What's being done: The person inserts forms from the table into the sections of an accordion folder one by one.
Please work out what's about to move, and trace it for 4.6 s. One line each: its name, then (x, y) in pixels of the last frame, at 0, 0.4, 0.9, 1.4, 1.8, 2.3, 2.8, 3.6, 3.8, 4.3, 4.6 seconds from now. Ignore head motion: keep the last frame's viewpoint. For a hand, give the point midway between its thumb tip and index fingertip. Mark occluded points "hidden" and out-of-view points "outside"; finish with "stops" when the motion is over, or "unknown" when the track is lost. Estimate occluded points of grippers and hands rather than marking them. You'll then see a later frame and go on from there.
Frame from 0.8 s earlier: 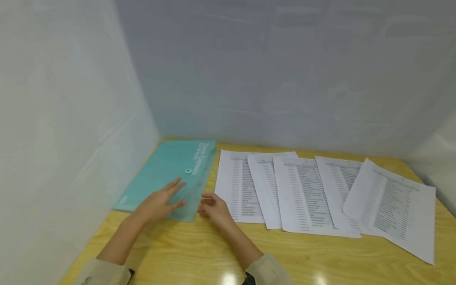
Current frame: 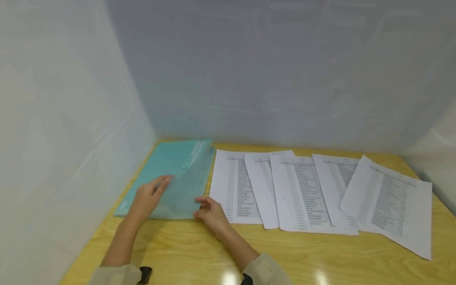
left hand: (168, 177) (146, 165) (125, 158) (133, 156) (147, 165) (136, 163) (131, 162) (133, 162) stops
right hand: (190, 205) (189, 204) (190, 204) (190, 204) (189, 204) (190, 204) (190, 204) (192, 204) (192, 204) (198, 196) (219, 182)

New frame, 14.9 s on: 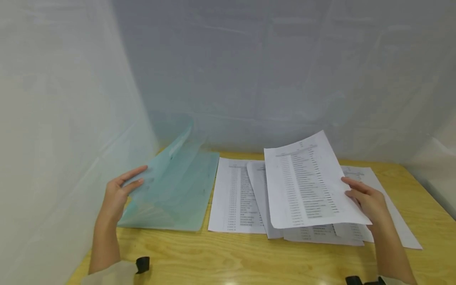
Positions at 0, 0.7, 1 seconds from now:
teal translucent accordion folder: (171, 183) (188, 178) (194, 177)
left hand: (143, 171) (163, 164) (171, 162)

